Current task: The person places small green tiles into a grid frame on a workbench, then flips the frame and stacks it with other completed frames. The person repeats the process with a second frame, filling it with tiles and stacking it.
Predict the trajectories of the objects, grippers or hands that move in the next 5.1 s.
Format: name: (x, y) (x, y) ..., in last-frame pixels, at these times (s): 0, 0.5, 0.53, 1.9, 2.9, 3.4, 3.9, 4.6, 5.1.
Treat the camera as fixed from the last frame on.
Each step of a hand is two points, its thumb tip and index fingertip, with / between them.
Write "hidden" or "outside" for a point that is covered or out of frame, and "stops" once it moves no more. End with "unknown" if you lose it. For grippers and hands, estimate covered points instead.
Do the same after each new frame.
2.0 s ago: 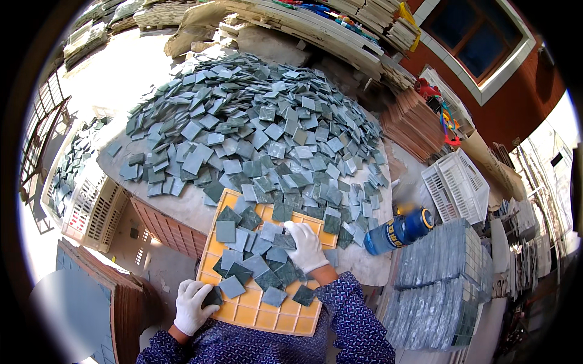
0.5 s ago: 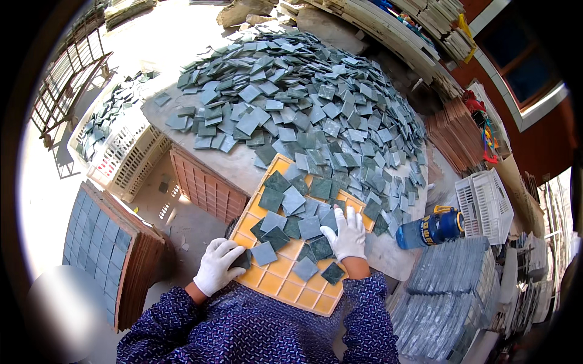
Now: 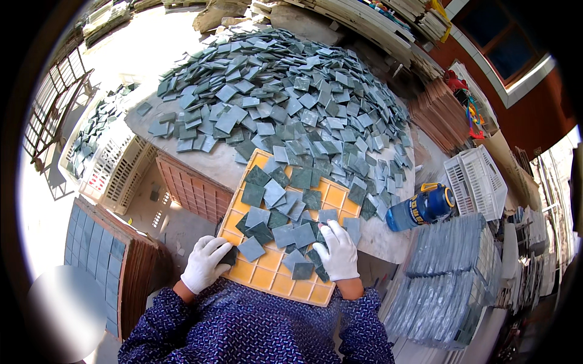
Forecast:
gray-backed green square tile: (251, 248) (251, 248) (251, 248) (251, 248) (251, 248) (260, 249) (240, 266) (245, 271) (244, 272)
dark green square tile: (328, 217) (331, 234) (331, 235) (324, 295) hidden hidden hidden hidden hidden
dark green square tile: (303, 270) (303, 270) (303, 270) (303, 270) (304, 271) (309, 289) (305, 291) stops
left hand: (226, 268)/(229, 245) (225, 265)/(228, 243) (225, 265)/(227, 243) (220, 273)/(223, 250) (240, 271)/(243, 245) (250, 260)/(254, 237) (233, 268)/(238, 254) (239, 282)/(246, 261) (259, 253)/(268, 222)
right hand: (317, 245)/(324, 225) (327, 221)/(329, 213) (329, 220)/(333, 213) (321, 302)/(328, 291) (302, 284)/(308, 264) (303, 301)/(312, 280) (300, 302)/(306, 284) (294, 283)/(303, 266) (303, 265)/(306, 251)

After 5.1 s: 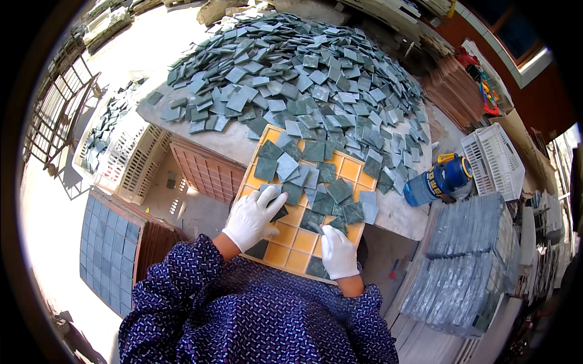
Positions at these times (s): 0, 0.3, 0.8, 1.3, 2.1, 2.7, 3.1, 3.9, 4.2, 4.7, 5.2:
gray-backed green square tile: (316, 227) (303, 257) (294, 262) stops
dark green square tile: (276, 210) (278, 227) (279, 254) stops
veined green square tile: (337, 225) (337, 225) (337, 225) (337, 225) (337, 225) (333, 231) (335, 231) (319, 233) (299, 230) hidden hidden
gray-backed green square tile: (270, 190) (270, 190) (270, 190) (270, 190) (270, 190) (270, 190) (270, 190) (270, 190) (270, 190) (270, 190) (269, 202)
left hand: (274, 230)/(281, 197) (276, 240)/(284, 211) (274, 255)/(278, 246) (268, 268)/(275, 254) (265, 215)/(266, 189) (318, 243)/(331, 224) (317, 240)/(332, 225) (304, 247)/(318, 219) (293, 248)/(295, 233) (108, 134)/(97, 117) (264, 219)/(268, 195)
right hand: (318, 241)/(322, 227) (311, 253)/(311, 244) (297, 271)/(298, 258) (295, 272)/(296, 260) (329, 244)/(346, 222) (343, 262)/(350, 242) (341, 260)/(343, 249) (344, 250)/(355, 235) (320, 254)/(324, 239) (342, 247)/(347, 236) (348, 233)/(361, 212)

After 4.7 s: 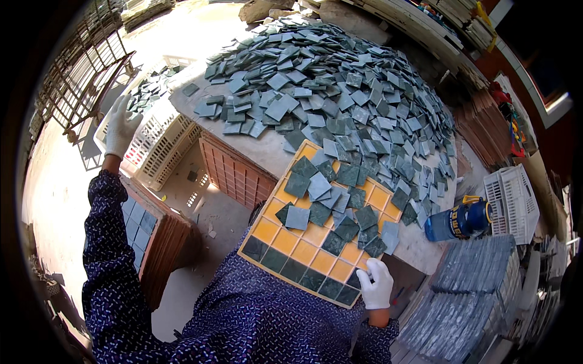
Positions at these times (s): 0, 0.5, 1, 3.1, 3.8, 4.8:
gray-backed green square tile: (297, 217) (299, 217) (316, 259) hidden hidden hidden
veined green square tile: (375, 247) (375, 248) (342, 272) (336, 268) hidden hidden
dark green square tile: (283, 214) (283, 214) (283, 214) (283, 214) (293, 216) (291, 243)
green square tile: (319, 214) (319, 214) (319, 214) (319, 214) (319, 214) (307, 249)
left hand: (145, 114)/(137, 94) (291, 232)/(300, 209) (302, 267)/(316, 247) (295, 261)/(297, 254) (285, 231)/(296, 202) (284, 255)/(294, 234)
right hand: (360, 272)/(367, 262) (367, 259)/(384, 242) (337, 283)/(346, 266) (331, 270)/(336, 263) (316, 230)/(327, 210) (309, 261)/(315, 239)

